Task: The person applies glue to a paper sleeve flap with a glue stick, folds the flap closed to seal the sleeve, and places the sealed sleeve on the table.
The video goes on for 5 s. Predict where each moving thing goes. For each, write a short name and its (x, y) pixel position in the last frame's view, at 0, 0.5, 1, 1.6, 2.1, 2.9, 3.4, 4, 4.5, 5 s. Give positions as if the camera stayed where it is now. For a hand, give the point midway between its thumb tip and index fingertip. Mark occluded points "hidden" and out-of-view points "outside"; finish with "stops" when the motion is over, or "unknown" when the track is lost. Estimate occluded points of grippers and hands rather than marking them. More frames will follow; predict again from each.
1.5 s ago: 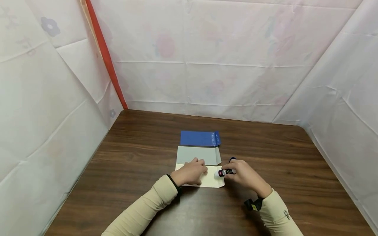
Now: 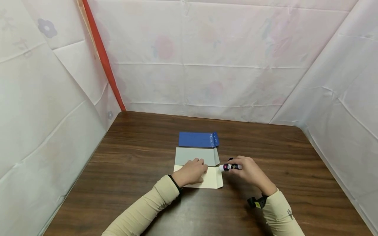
glue stick: (230, 167) (233, 166) (238, 164) (239, 165) (238, 165) stops
left hand: (198, 177) (203, 177) (209, 176) (211, 179) (212, 180) (211, 180) (210, 181) (205, 184) (205, 182) (206, 181)
right hand: (223, 168) (227, 166) (231, 166) (233, 166) (232, 167) stops

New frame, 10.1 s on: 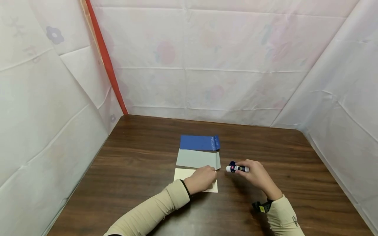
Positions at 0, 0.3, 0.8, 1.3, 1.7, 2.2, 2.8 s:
left hand: (205, 183) (205, 184) (208, 179) (202, 169) (198, 164) stops
right hand: (231, 170) (231, 170) (231, 170) (231, 169) (231, 168) (231, 167) (229, 163)

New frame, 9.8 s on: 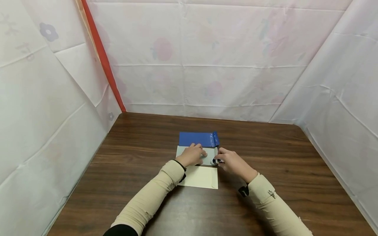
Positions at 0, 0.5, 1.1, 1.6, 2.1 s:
glue stick: (218, 161) (221, 158) (222, 157) (224, 156) (227, 153)
right hand: (211, 163) (214, 160) (216, 159) (217, 157) (220, 154)

